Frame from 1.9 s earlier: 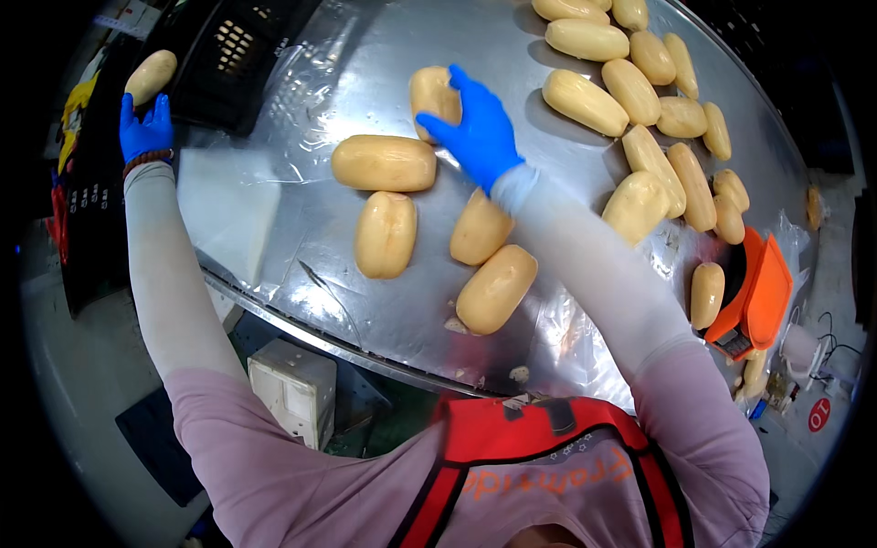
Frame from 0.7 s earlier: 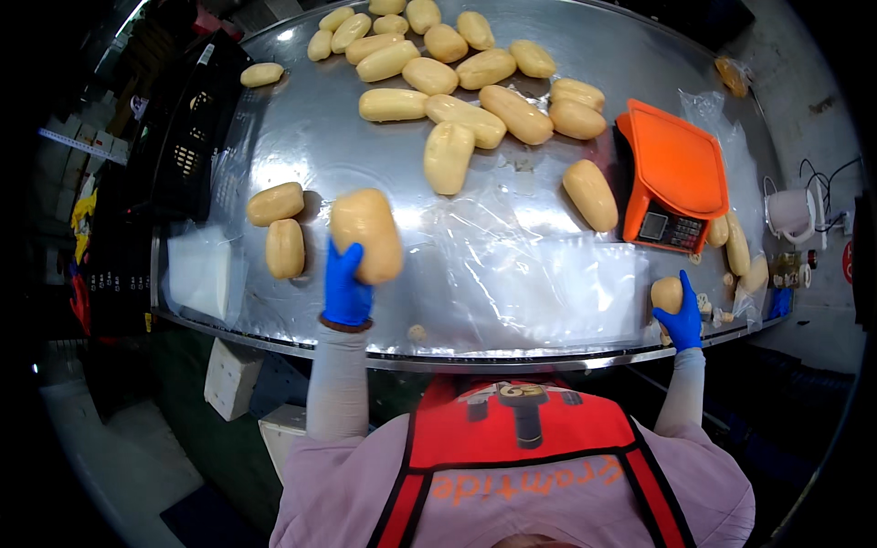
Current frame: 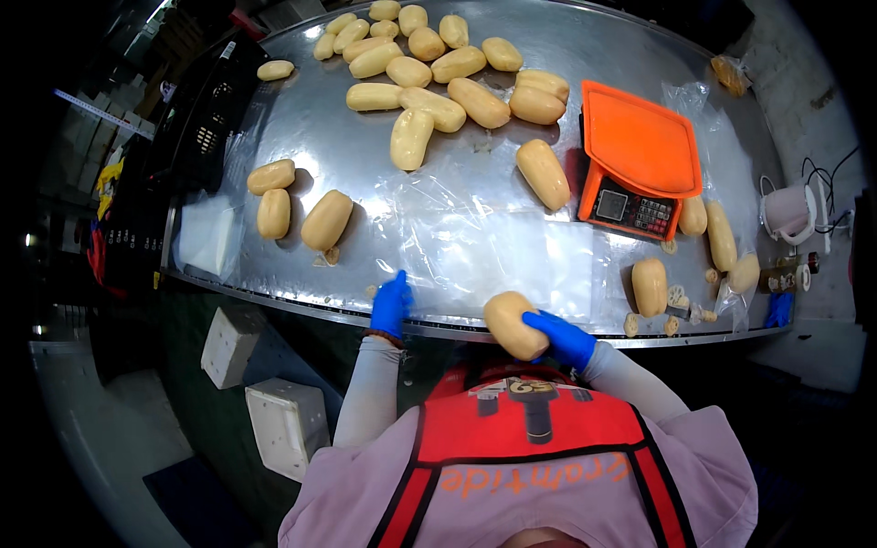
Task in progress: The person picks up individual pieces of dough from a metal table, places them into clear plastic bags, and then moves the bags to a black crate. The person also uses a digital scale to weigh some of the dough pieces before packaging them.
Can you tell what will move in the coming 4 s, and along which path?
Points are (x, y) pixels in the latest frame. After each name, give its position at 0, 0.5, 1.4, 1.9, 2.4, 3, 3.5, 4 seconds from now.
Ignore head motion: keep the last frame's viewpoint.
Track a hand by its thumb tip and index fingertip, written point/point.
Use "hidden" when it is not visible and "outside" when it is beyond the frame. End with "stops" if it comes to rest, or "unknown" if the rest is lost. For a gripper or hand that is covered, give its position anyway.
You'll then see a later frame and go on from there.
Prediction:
short plump dough piece: (515, 325) (493, 286) (465, 237) (411, 240) (389, 237) (381, 236) stops
short oval dough piece: (650, 286) (650, 286) (650, 286) (650, 286) (650, 286) (647, 276) (465, 279) (437, 260)
clear plastic bag: (466, 253) (453, 246) (441, 242) (433, 255) (442, 257) (419, 256) (430, 257) (436, 256)
left hand: (402, 274)/(403, 278) (456, 289)/(459, 295) (472, 296)/(478, 304) (477, 303)/(482, 312) (479, 304)/(483, 311) (462, 301)/(466, 306) (461, 309)/(467, 312) (463, 309)/(469, 316)
right hand: (530, 314)/(515, 312) (505, 290)/(506, 271) (469, 250)/(466, 241) (424, 262)/(426, 247) (404, 268)/(413, 250) (630, 289)/(659, 263) (471, 279)/(474, 281) (457, 270)/(455, 268)

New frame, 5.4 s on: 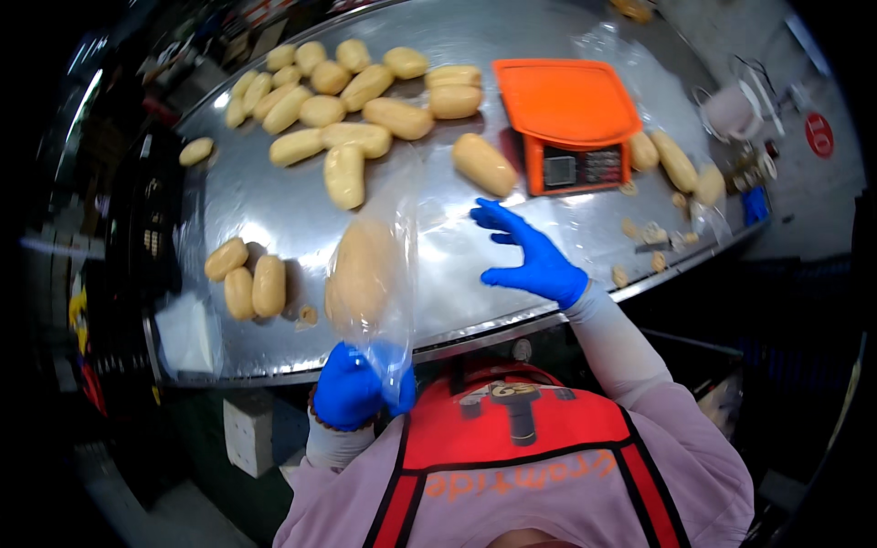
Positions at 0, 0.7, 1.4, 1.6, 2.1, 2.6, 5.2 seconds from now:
short plump dough piece: (367, 253) (715, 449) hidden hidden hidden hidden hidden
short oval dough piece: (356, 299) (707, 459) hidden hidden hidden hidden hidden
clear plastic bag: (373, 281) (724, 451) (689, 432) (694, 412) hidden hidden hidden
long thick dough piece: (226, 258) (226, 258) (226, 258) (226, 258) (226, 258) (226, 258) (300, 182)
plump oval dough piece: (269, 285) (269, 285) (269, 285) (269, 285) (275, 286) (315, 252) (567, 85)
left hand: (379, 376)/(391, 372) (684, 350)/(676, 359) (609, 320)/(611, 327) (508, 319)/(513, 319) (296, 309)/(274, 306) (307, 274)/(268, 261) (288, 193)/(303, 181)
right hand: (486, 279)/(485, 202) (726, 462)/(726, 455) (679, 446)/(671, 454) (710, 426)/(709, 431) (575, 250)/(569, 232) (437, 261)/(425, 250) (556, 99)/(579, 71)

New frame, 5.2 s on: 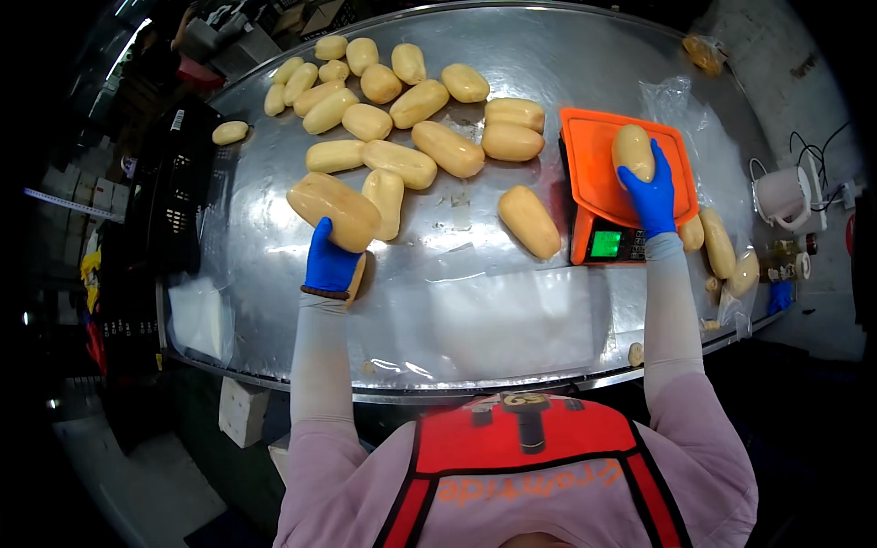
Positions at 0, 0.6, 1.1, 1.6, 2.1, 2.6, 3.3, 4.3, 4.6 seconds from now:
long thick dough piece: (333, 210) (352, 238) (406, 230) (637, 148) (644, 166) stops
plump oval dough piece: (632, 152) (453, 238) (466, 229) stops
oblong pale dough piece: (330, 110) (330, 110) (330, 110) (330, 110) (329, 110) (290, 126) (483, 200) (377, 241) (395, 269)
round stubby dough piece: (381, 84) (381, 84) (381, 84) (381, 84) (381, 84) (381, 84) (381, 84) (289, 170) (330, 214)
left hand: (319, 221)/(336, 205) (337, 251)/(358, 224) (346, 245)/(398, 213) (312, 161)/(305, 150) (325, 129)/(310, 102) (302, 133)/(287, 121) (427, 126)/(424, 99) (283, 170)/(287, 144) (297, 227)/(331, 196)
right hand: (618, 170)/(648, 141) (440, 274)/(444, 209) (388, 270)/(424, 178) (629, 168)/(653, 122) (679, 219)/(694, 192) (656, 232)/(667, 208) (469, 227)/(485, 195) (399, 264)/(400, 223) (421, 258)/(423, 216)

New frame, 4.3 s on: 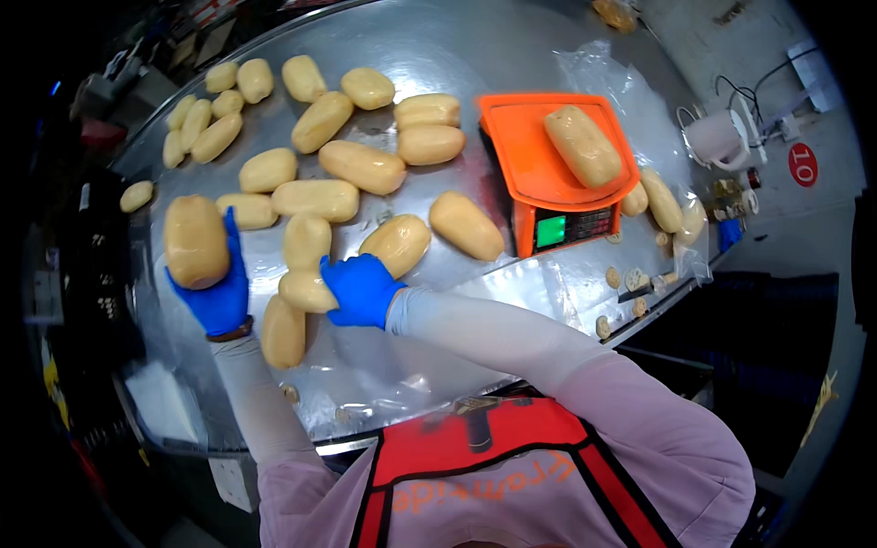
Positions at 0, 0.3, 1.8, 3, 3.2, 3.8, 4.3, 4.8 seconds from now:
long thick dough piece: (582, 145) (582, 145) (586, 309) (550, 323) (561, 322) (536, 333) (544, 340) (499, 330)
clear plastic bag: (459, 336) (459, 336) (459, 336) (430, 352) (431, 358) (434, 376) (439, 366) (457, 336)
oblong pale dough piece: (310, 290) (343, 327) stops
round stubby dough piece: (196, 241) (252, 281) (577, 166) stops
left hand: (189, 245)/(187, 210) (223, 306)/(248, 259) (495, 344)/(485, 347) (431, 334)/(424, 339) (475, 362)/(470, 357) (504, 366)/(500, 363) (538, 364)/(538, 360) (569, 364)/(573, 357)
right hand: (340, 309)/(328, 264) (363, 304)/(352, 259) (607, 315)/(586, 291) (569, 339)/(552, 296) (583, 335)/(556, 303) (559, 350)/(533, 321) (562, 357)/(539, 316) (551, 333)/(526, 308)

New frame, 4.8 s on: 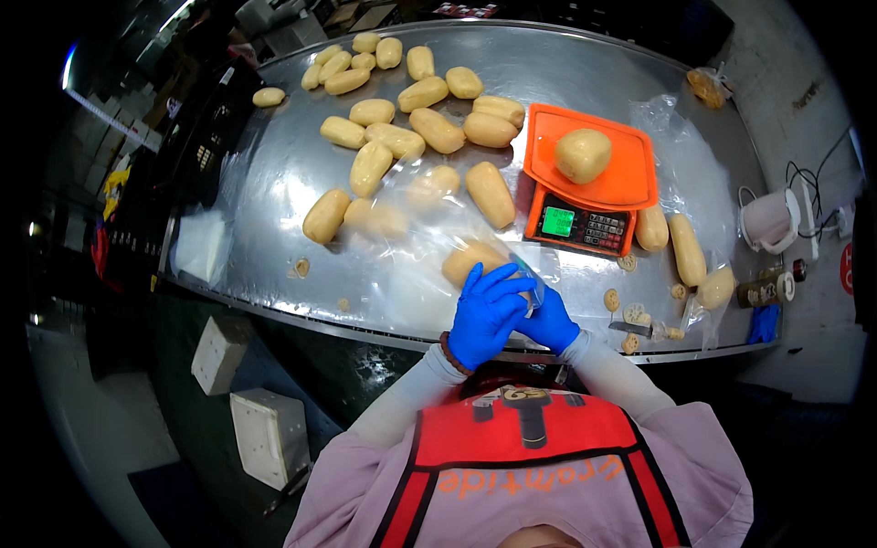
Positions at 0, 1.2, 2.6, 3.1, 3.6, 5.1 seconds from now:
long thick dough piece: (476, 264) (653, 474) hidden hidden hidden hidden
clear plastic bag: (438, 247) (629, 506) outside hidden hidden hidden
long tan dough piece: (347, 81) (347, 81) (347, 81) (347, 81) (347, 81) (344, 169)
left hand: (518, 315)/(524, 310) (655, 469)/(654, 477) (576, 450)/(576, 449) (367, 217)/(377, 213) (293, 143)/(289, 139) (348, 188)/(338, 164)
right hand: (518, 290)/(511, 269) outside outside (562, 378)/(572, 355) (490, 250)/(492, 231) (505, 248)/(506, 239)

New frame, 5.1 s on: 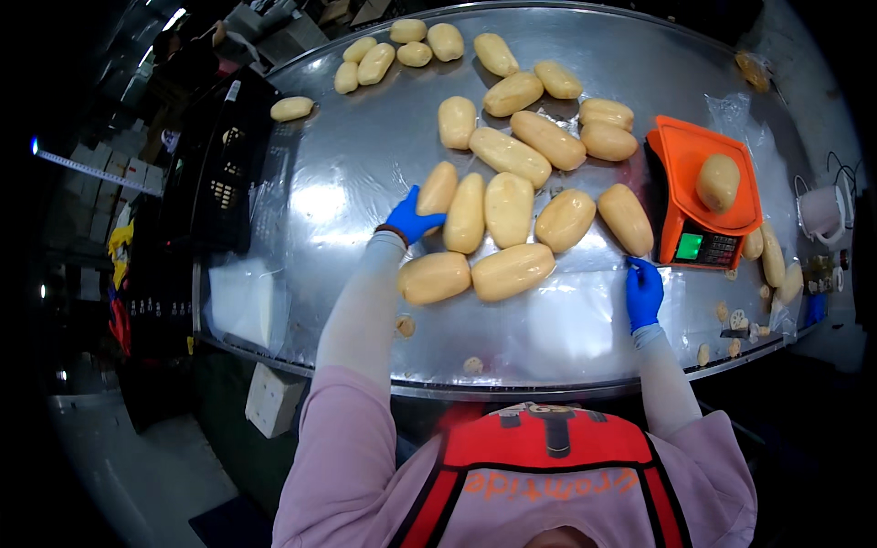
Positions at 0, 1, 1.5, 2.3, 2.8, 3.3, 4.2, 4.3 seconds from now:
long tan dough piece: (436, 193) (455, 207) stops
small oval dough piece: (292, 108) (292, 113) hidden hidden (411, 191) stops
narrow pale dough piece: (375, 63) hidden hidden hidden (352, 158) (375, 206) stops
smooth oblong dough piece: (445, 41) hidden hidden hidden (405, 139) (509, 181) (748, 185) (745, 184)
small round dough piece: (414, 53) (414, 53) (414, 53) (414, 53) (414, 53) (364, 353) (392, 297) (391, 305)
left hand: (444, 217)/(416, 184) (288, 128)/(272, 115) unknown
right hand: (633, 271)/(633, 261) (457, 69)/(472, 48) (439, 44)/(451, 27) (429, 59)/(445, 31) (420, 159)/(409, 122) (540, 191)/(519, 184) (743, 198)/(766, 172) (739, 201)/(755, 161)

